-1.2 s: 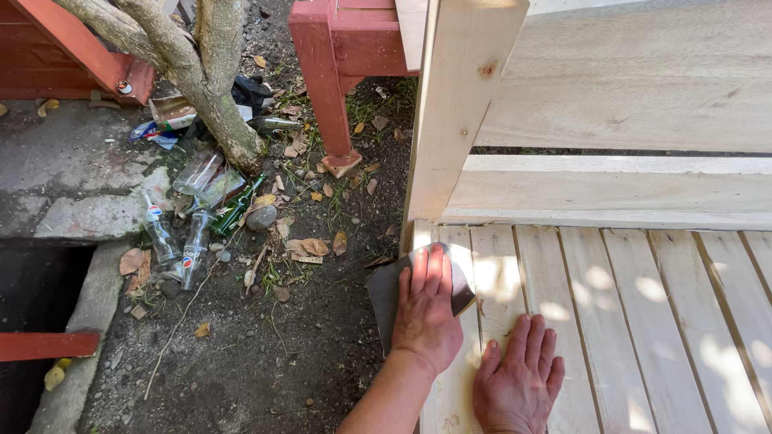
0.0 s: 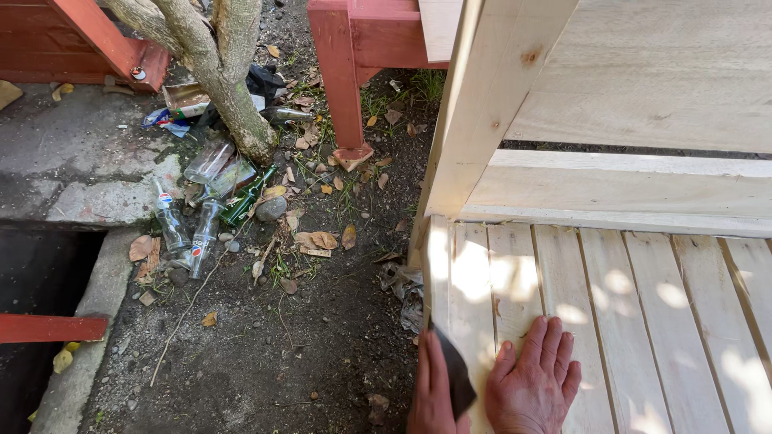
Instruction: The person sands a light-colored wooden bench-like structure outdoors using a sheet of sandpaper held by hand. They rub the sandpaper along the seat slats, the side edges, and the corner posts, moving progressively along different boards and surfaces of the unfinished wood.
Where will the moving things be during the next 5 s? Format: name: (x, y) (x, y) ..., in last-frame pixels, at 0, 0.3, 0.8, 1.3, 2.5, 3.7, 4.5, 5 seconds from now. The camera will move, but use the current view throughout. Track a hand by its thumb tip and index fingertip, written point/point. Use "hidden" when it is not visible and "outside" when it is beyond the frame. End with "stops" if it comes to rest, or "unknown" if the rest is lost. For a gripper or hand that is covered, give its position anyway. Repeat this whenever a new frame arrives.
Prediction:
dark gray sandpaper sheet: (454, 371) (443, 288) (446, 267) (445, 286) (433, 342) (456, 381) (447, 292) (445, 294)
left hand: (461, 377)/(427, 317) (456, 322)/(425, 278) (459, 299)/(423, 257) (450, 321)/(443, 271) (469, 358)/(466, 303) (468, 375)/(439, 323) (461, 314)/(423, 277) (460, 318)/(422, 280)

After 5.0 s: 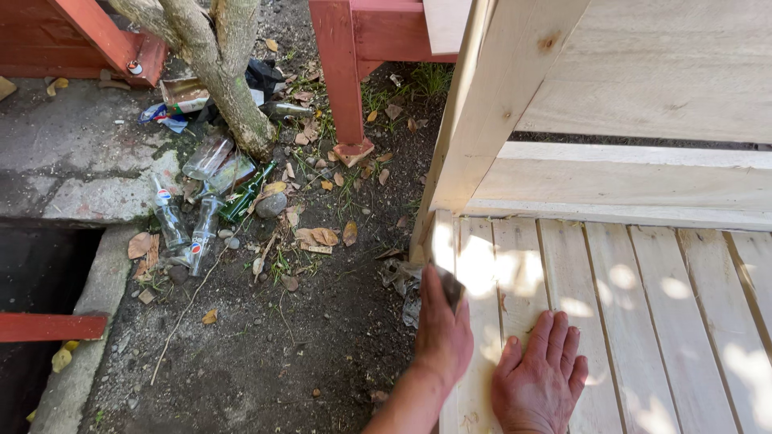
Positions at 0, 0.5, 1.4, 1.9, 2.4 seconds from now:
dark gray sandpaper sheet: (449, 287) (445, 291) (434, 342) (440, 425) (429, 426)
left hand: (464, 310)/(426, 273) (461, 308)/(424, 273) (447, 354)/(479, 364) outside outside
right hand: (514, 337)/(554, 312) (514, 337)/(553, 312) (524, 332)/(549, 302) outside/(481, 404) outside/(472, 412)

